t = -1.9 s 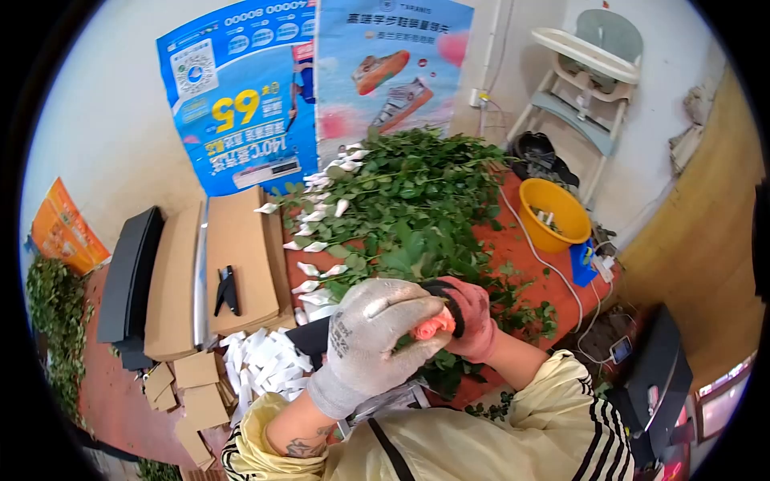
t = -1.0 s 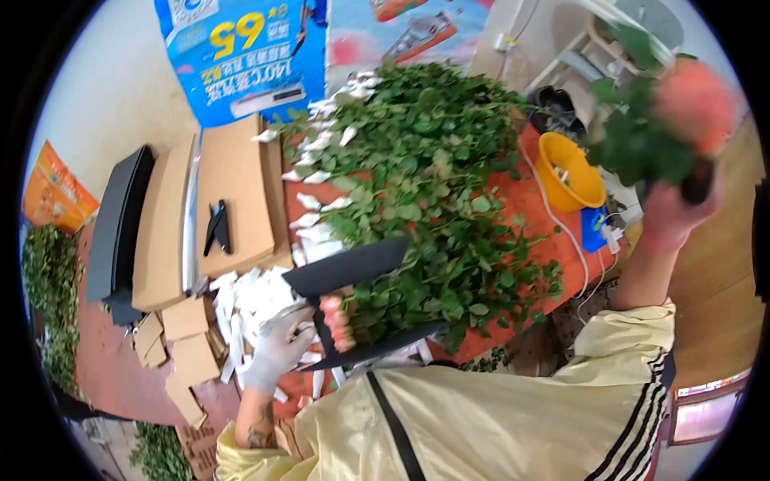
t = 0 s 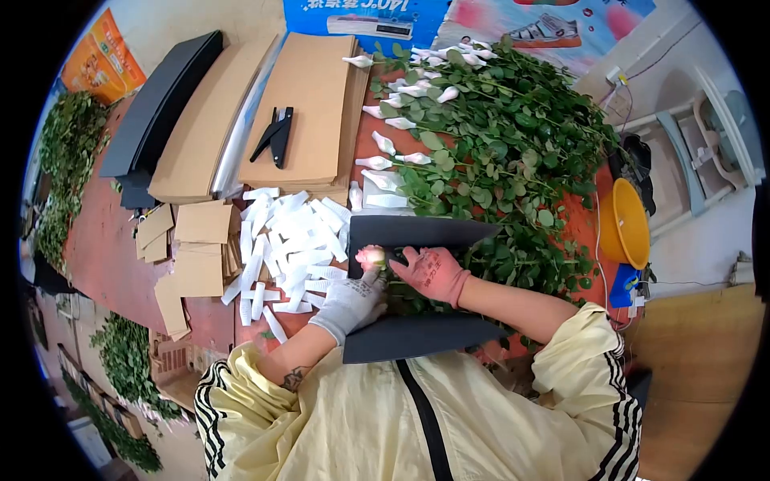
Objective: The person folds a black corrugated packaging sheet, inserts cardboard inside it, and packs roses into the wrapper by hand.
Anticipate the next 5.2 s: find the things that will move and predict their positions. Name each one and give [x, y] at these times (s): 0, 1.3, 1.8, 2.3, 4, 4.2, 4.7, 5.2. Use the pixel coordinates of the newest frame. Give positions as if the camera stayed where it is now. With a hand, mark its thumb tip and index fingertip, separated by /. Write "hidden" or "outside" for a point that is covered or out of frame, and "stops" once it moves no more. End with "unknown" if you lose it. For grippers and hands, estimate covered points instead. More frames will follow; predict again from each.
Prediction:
black corrugated sheet: [156, 102] [156, 102] [156, 102] [154, 109] outside [311, 35] [411, 234] [394, 252]
left hand: [383, 308]/[377, 282] [281, 246]/[284, 233] [144, 200]/[129, 180] [130, 178]/[121, 161] [101, 110]/[104, 89] [276, 221]/[275, 183] [365, 281]/[358, 299] [358, 295]/[350, 310]
right hand: [414, 271]/[393, 258] [519, 310]/[522, 268] [507, 359]/[515, 313] [469, 325]/[471, 300] [518, 284]/[461, 200] [613, 234]/[527, 183] [479, 278]/[480, 254] [405, 307]/[385, 292]

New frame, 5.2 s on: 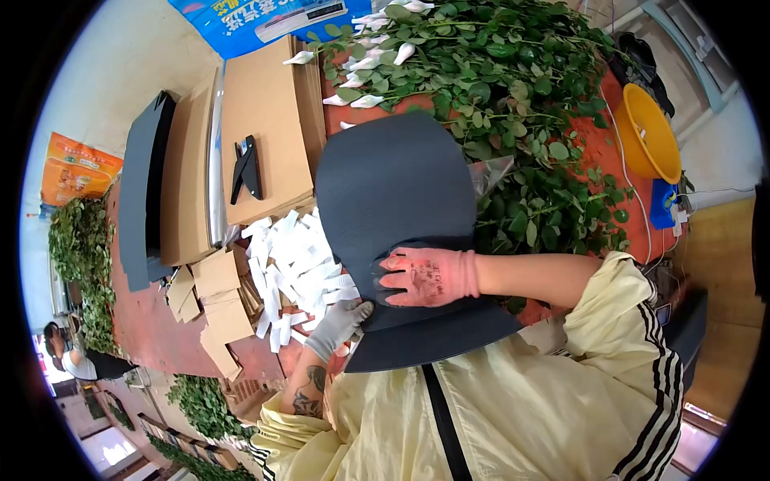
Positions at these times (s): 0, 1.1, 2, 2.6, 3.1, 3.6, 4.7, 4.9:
small brown cardboard piece: hidden [184, 291] [366, 304] [392, 281] [425, 279] [412, 280] [399, 276] [397, 277]
left hand: [371, 299]/[369, 315] [205, 306]/[191, 295] [346, 310]/[338, 284] [357, 302]/[352, 286] [383, 308]/[370, 304] [370, 297]/[370, 304] [376, 293]/[367, 302] [374, 286]/[369, 300]
right hand: [415, 306]/[390, 296] [409, 306]/[392, 284] [407, 297]/[389, 279] [397, 283]/[388, 261] [433, 278]/[409, 248] [424, 281]/[408, 259] [410, 262]/[422, 254] [408, 262]/[421, 263]

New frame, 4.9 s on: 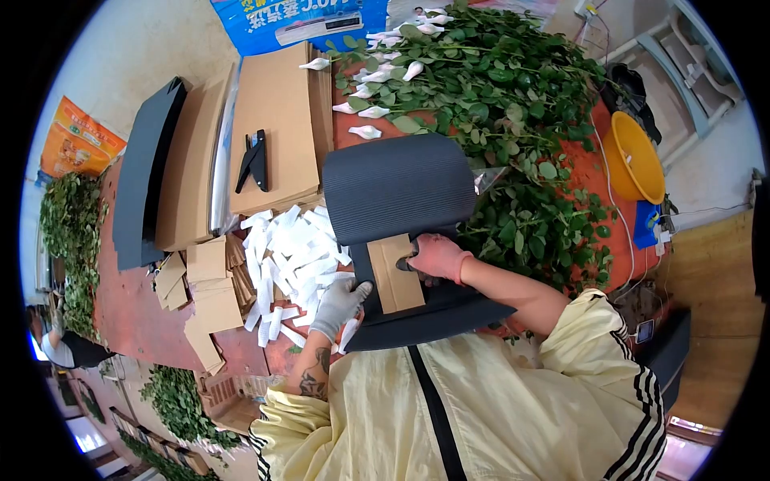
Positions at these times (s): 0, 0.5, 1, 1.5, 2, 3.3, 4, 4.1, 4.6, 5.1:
single rose in white net sleeve: [316, 64] [316, 64] [316, 64] [316, 64] [316, 64] [318, 61] outside outside [393, 20] [399, 20]
left hand: [369, 283]/[363, 298] [368, 283]/[363, 296] [394, 304]/[376, 296] [363, 278]/[361, 274] [386, 306]/[384, 268] [401, 306]/[388, 266] [398, 304]/[384, 254] stops
right hand: [406, 259]/[417, 263] [405, 262]/[419, 267] [402, 262]/[418, 266] [407, 261]/[424, 263] [409, 266]/[421, 258] [366, 54]/[363, 46] outside outside [458, 16]/[449, 5] [442, 75]/[435, 65]

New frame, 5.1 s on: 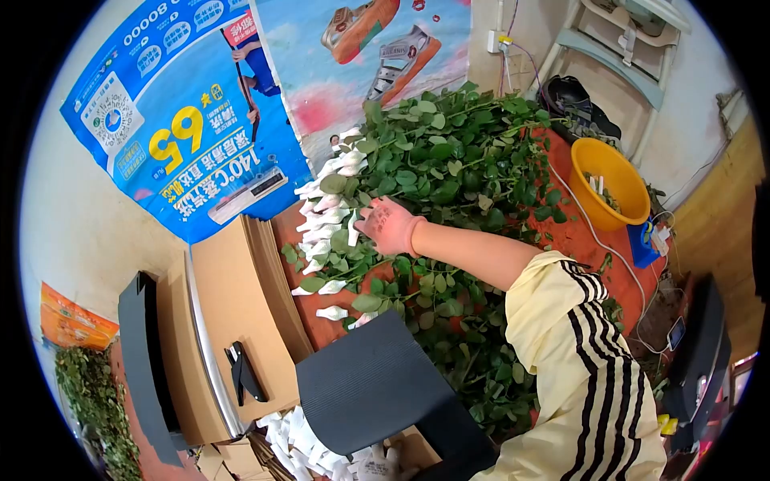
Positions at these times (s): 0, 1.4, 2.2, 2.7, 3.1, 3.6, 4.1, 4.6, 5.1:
single rose in white net sleeve: [354, 228] [394, 135] [438, 235] [667, 75] [405, 123] stops
bunch of roses in white net sleeves: [339, 171] [322, 144] [353, 201] [341, 246] [354, 238] [521, 73] hidden [632, 295] hidden
single rose in white net sleeve: hidden hidden hidden hidden hidden hidden hidden [554, 254] [251, 227]
left hand: [415, 469]/[391, 437] [394, 480]/[385, 449] [409, 182]/[401, 178] [388, 232]/[386, 223] [413, 237]/[409, 221] [472, 259]/[435, 208] [568, 163]/[481, 106] [589, 255]/[600, 234] [277, 197]/[292, 191]
right hand: [379, 237]/[369, 225] [421, 144]/[412, 119] [485, 215]/[470, 187] [660, 38]/[672, 19] [437, 263]/[422, 187] [548, 112]/[538, 91] [696, 122]/[668, 52] [627, 270]/[594, 229] [731, 163]/[716, 134]

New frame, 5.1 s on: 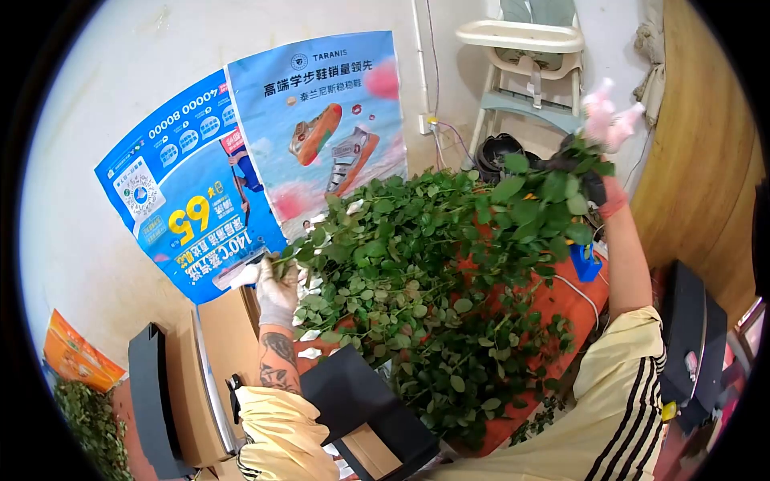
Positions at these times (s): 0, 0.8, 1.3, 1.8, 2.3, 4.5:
bunch of roses in white net sleeves: [608, 118] [678, 59] [372, 466] [369, 451] [362, 448] [362, 446]
left hand: [264, 258]/[272, 255] [280, 306]/[295, 306] [231, 457]/[241, 441] outside [353, 479]/[352, 467] [375, 473]/[372, 463]
right hand: [587, 151]/[567, 137] [656, 78]/[636, 56] [418, 444]/[391, 428] [405, 425]/[384, 416] [410, 448]/[383, 428] [399, 425]/[387, 417]

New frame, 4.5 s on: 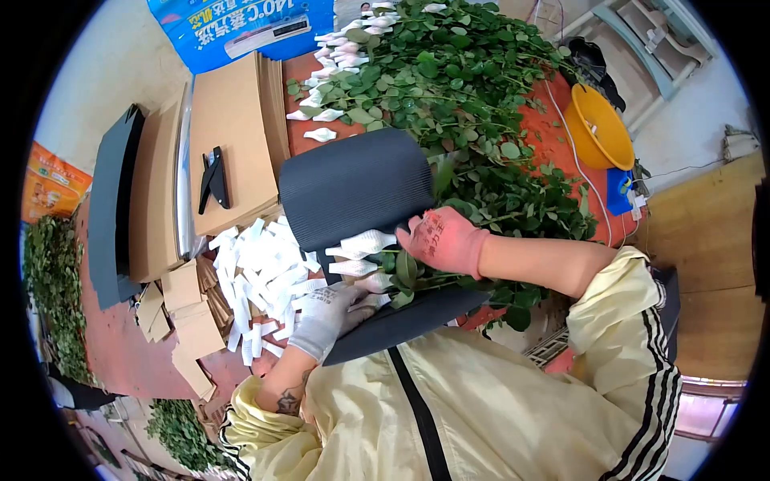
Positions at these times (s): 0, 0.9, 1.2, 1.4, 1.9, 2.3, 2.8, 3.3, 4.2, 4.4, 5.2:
white net bud sleeve: [373, 302] [375, 300] [377, 301] [380, 300] [378, 301] [380, 302] [380, 302] [379, 302] [362, 305] [358, 308] hidden
left hand: [368, 310]/[366, 293] [368, 310]/[363, 298] [370, 310]/[366, 299] [370, 313]/[367, 301] [367, 314]/[364, 302] [369, 314]/[367, 303] [375, 308]/[381, 291] [362, 309]/[365, 296] [344, 317]/[342, 312] [339, 321]/[337, 316] [293, 313]/[294, 300]
right hand: [427, 247]/[412, 232] [500, 287]/[476, 262] [497, 285]/[485, 266] [490, 277]/[485, 267] [484, 281]/[478, 272] [483, 279]/[479, 264] [480, 257]/[470, 247] [426, 293]/[409, 283] [404, 283]/[377, 287] [403, 286]/[379, 284] [401, 292]/[405, 290]

